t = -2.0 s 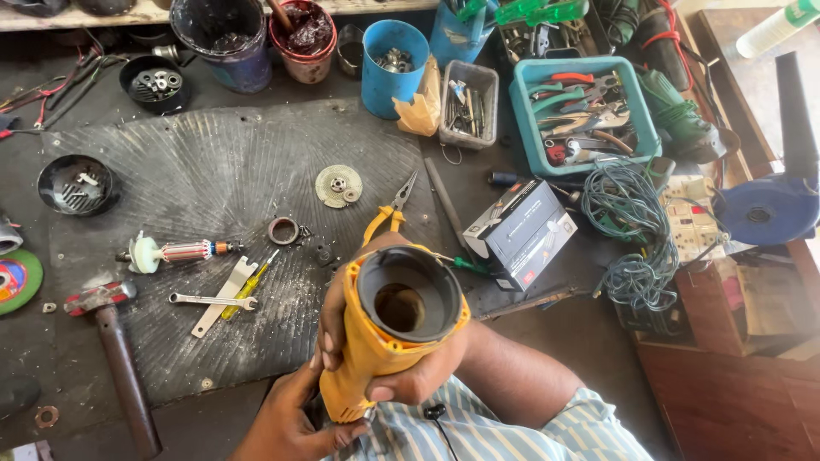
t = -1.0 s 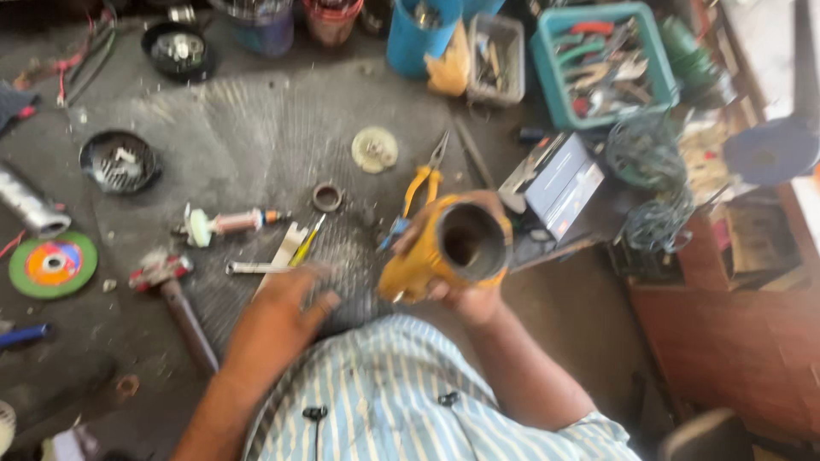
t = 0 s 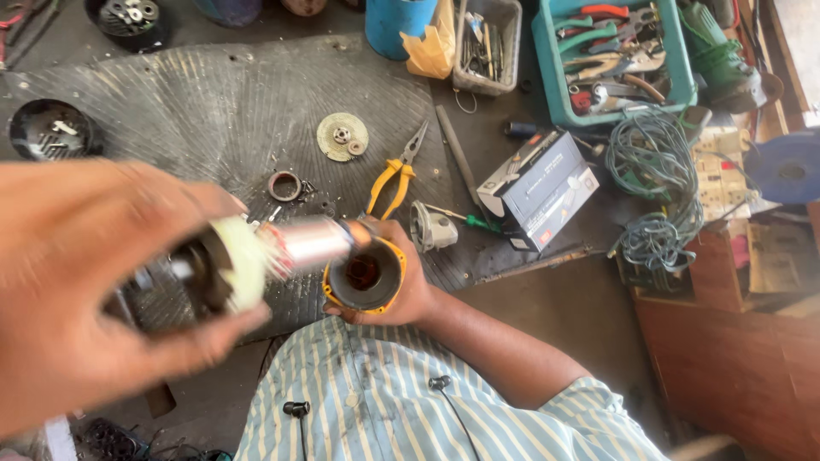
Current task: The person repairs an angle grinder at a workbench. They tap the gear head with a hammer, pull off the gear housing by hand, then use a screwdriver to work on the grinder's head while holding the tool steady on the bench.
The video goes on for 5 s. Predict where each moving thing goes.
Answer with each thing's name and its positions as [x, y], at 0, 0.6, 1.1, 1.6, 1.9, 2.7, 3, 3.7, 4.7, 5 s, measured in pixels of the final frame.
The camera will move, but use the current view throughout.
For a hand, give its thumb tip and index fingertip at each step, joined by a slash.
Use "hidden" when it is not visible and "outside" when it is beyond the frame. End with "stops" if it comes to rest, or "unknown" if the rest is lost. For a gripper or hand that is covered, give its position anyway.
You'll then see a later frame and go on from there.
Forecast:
yellow angle grinder body: [364, 274] [355, 282] [332, 279] [342, 238] [360, 238] [379, 284] [385, 289] [400, 289] [340, 251] [359, 213]
motor armature with white fan: [263, 256] [360, 281] [340, 270] [341, 211] [350, 146] [393, 288] [394, 284] [411, 275] [328, 232] [346, 151]
grey metal gear housing: [433, 228] [433, 228] [433, 228] [433, 228] [433, 228] [433, 228] [433, 228] [433, 228] [444, 193] [485, 134]
left hand: [248, 305]/[225, 208] [346, 333]/[314, 264] [342, 347]/[321, 222] [359, 262]/[326, 178] [360, 222]/[348, 135] [365, 330]/[394, 305] [357, 317]/[395, 305] [378, 314]/[381, 309] [347, 284]/[335, 218] [378, 200]/[341, 163]
right hand: [335, 312]/[356, 236] [326, 316]/[325, 247] [322, 322]/[316, 239] [335, 256]/[333, 182] [348, 182]/[328, 162] [370, 347]/[354, 236] [396, 342]/[343, 249] [429, 309]/[364, 249] [456, 217]/[453, 176] [518, 159]/[486, 100]

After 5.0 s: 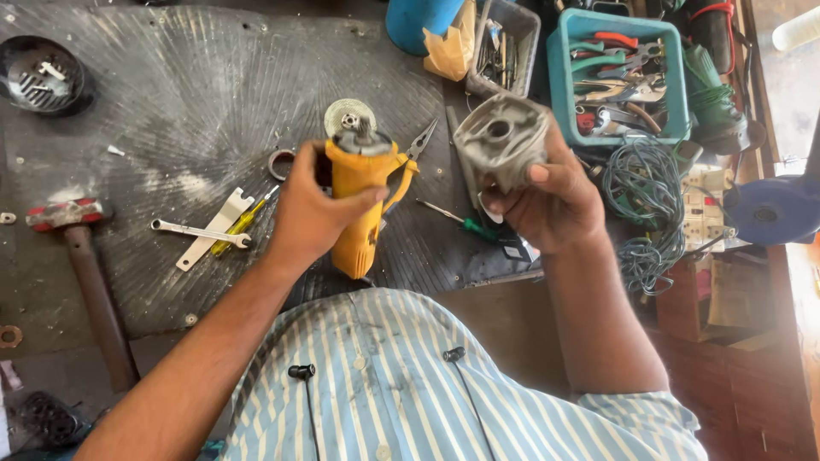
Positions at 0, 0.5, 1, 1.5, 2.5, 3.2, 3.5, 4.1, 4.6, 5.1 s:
yellow angle grinder body: [360, 205] [361, 214] [389, 239] [376, 250] [325, 354] [319, 371] [314, 352] [360, 369] [378, 349] [418, 333]
motor armature with white fan: [363, 140] [368, 151] [415, 222] hidden hidden hidden hidden hidden hidden hidden
grey metal gear housing: [502, 141] [512, 153] [456, 222] [416, 236] [248, 358] [237, 376] [242, 349] [267, 325] [296, 308] [336, 307]
left hand: [382, 194]/[347, 152] [390, 202]/[354, 158] [415, 275]/[408, 201] [399, 285]/[404, 211] [270, 413]/[297, 303] [265, 428]/[279, 321] [275, 404]/[278, 292] [245, 300]/[298, 294] [260, 260]/[317, 278] [121, 285]/[32, 269]
right hand: [534, 169]/[506, 108] [492, 186]/[530, 114] [464, 268]/[451, 174] [426, 285]/[423, 198] [317, 392]/[322, 323] [312, 408]/[319, 340] [314, 397]/[303, 303] [370, 306]/[304, 331] [348, 267]/[301, 348] [352, 261]/[335, 337]

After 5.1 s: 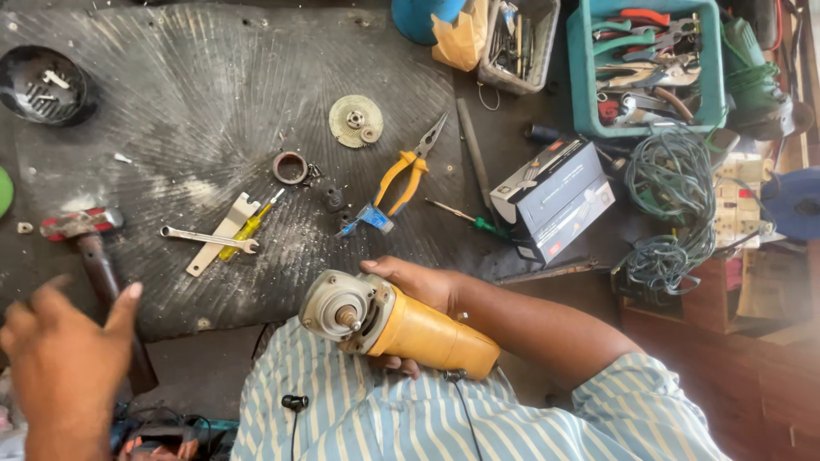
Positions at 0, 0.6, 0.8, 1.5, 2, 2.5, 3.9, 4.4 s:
yellow angle grinder body: [429, 336] [420, 340] [421, 340] [425, 348] [426, 347] [425, 346] [349, 357] [375, 336]
grey metal gear housing: [346, 310] [329, 335] [328, 337] [332, 345] [334, 346] [341, 307] [338, 270] [416, 254]
red-headed hammer: [97, 266] [110, 328] [86, 335] [223, 353] [230, 344] [79, 219] [72, 243] [72, 243]
left hand: [138, 288]/[52, 275] [109, 365]/[140, 362] [123, 378]/[139, 357] [227, 400]/[221, 363] [231, 382]/[211, 349] [139, 256]/[105, 244] [311, 282]/[298, 268] [348, 335]/[344, 296]
right hand: [362, 263]/[346, 339] [343, 289]/[341, 359] [340, 290]/[340, 361] [340, 298]/[333, 363] [345, 297]/[327, 345] [359, 263]/[338, 343] [363, 286]/[361, 268] [444, 293]/[417, 254]

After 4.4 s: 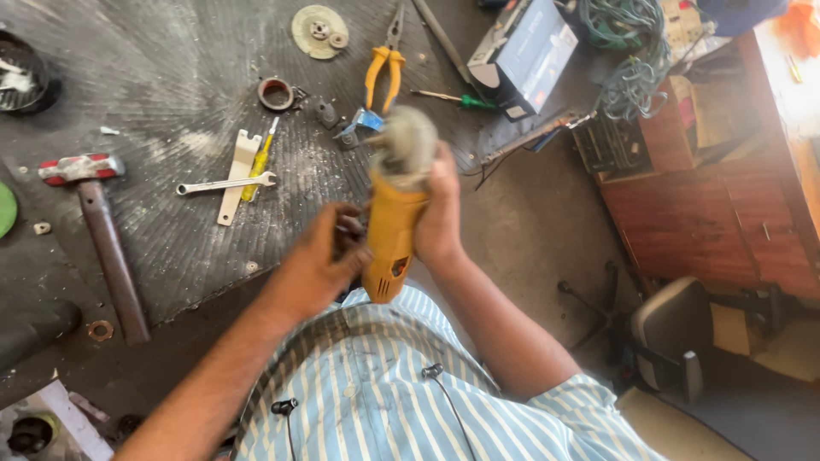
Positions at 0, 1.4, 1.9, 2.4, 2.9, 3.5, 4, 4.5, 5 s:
yellow angle grinder body: [393, 230] [312, 205] [312, 205] [312, 205] [295, 211] [311, 207] stops
grey metal gear housing: [405, 145] [385, 177] [385, 177] [385, 177] [380, 169] [390, 176] stops
printed cardboard box: [524, 55] [524, 55] [524, 55] [524, 55] [524, 55] [524, 46] outside outside outside
green-handled screwdriver: [461, 100] [461, 100] [461, 100] [461, 100] [461, 100] [461, 100] [461, 100] [439, 109] [468, 178]
small dark screws: hidden hidden hidden hidden [250, 157] [253, 128] [228, 146] [364, 243] [380, 222]
left hand: [368, 248]/[351, 220] [279, 108]/[281, 90] [261, 118]/[254, 115] [269, 118]/[265, 108] [248, 152]/[244, 141] [261, 116]/[258, 98] [224, 149]/[228, 133] [356, 244]/[355, 233] [378, 225]/[379, 217]
right hand: [443, 166]/[405, 147] [437, 163]/[434, 131] [443, 140]/[421, 124] [390, 108]/[379, 84] [368, 166]/[363, 149] [490, 96]/[522, 3] outside [450, 132]/[445, 110] [473, 186]/[473, 170]

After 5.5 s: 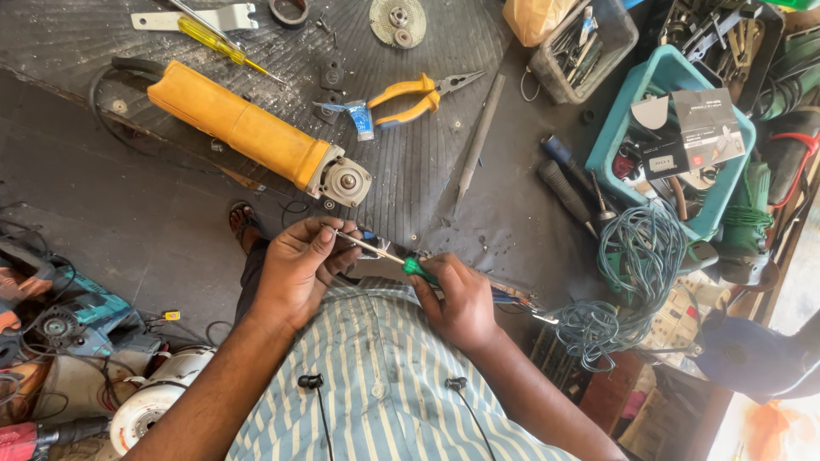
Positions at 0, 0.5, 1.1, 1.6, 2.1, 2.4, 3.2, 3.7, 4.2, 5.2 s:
yellow angle grinder body: [238, 125] [238, 125] [238, 125] [238, 125] [238, 125] [238, 125] [220, 111] [223, 108] [217, 110] [225, 114]
green-handled screwdriver: [406, 262] [398, 261] [383, 236] [383, 232] [378, 230] [384, 223] [384, 227] [381, 230] [373, 232] [373, 235]
small dark screws: [331, 228] [327, 216] [329, 200] hidden hidden hidden hidden hidden hidden hidden
left hand: [331, 232]/[338, 226] [331, 225]/[339, 218] [324, 205]/[329, 215] [370, 238]/[382, 232] [375, 227]/[382, 225] [380, 222]/[391, 219] [294, 217]/[293, 138] [322, 218]/[314, 141] [322, 221]/[313, 142] [325, 222]/[317, 148]
right hand: [413, 277]/[425, 267] [409, 282]/[418, 268] [399, 262]/[408, 251] [407, 230]/[393, 264] [407, 264]/[425, 254] [415, 264]/[429, 237] [401, 255]/[410, 246] [393, 248]/[401, 238] [394, 234]/[391, 261] [385, 256]/[391, 255]

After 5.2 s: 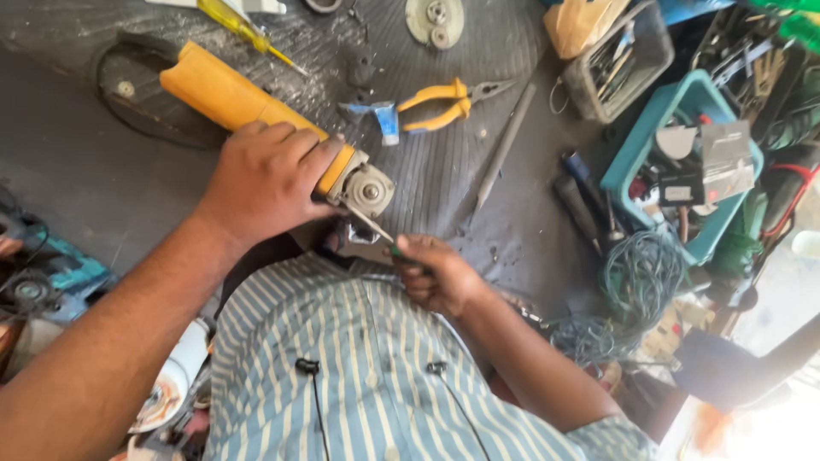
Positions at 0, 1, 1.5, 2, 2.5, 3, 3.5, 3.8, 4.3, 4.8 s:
yellow angle grinder body: [254, 111] [254, 111] [253, 110] [254, 114] [278, 142] [296, 148] [252, 134] stops
grey metal gear housing: [365, 187] [367, 189] [365, 188] [368, 186] [381, 191] [389, 196] [378, 184] stops
green-handled screwdriver: [393, 243] [393, 243] [398, 240] [407, 256] [428, 184] [426, 202] [397, 236] [417, 233] [413, 237] [415, 245]
small dark screws: hidden hidden hidden hidden hidden hidden [322, 183] [342, 190] [336, 199] [348, 203]
left hand: [336, 217]/[335, 141] [336, 211]/[334, 142] [333, 215]/[330, 144] [284, 187]/[315, 131] [302, 199]/[319, 150] [302, 188]/[314, 131] [308, 183]/[320, 170] [332, 189]/[338, 175] [332, 202]/[335, 186] [351, 215]/[352, 182]
right hand: [392, 254]/[397, 251] [397, 250]/[397, 250] [390, 247]/[399, 227] [401, 274]/[412, 277] [396, 196]/[404, 200] [383, 212]/[410, 209] [392, 254]/[406, 237] [416, 249]/[420, 215] [413, 255]/[412, 218] [414, 264]/[408, 238]

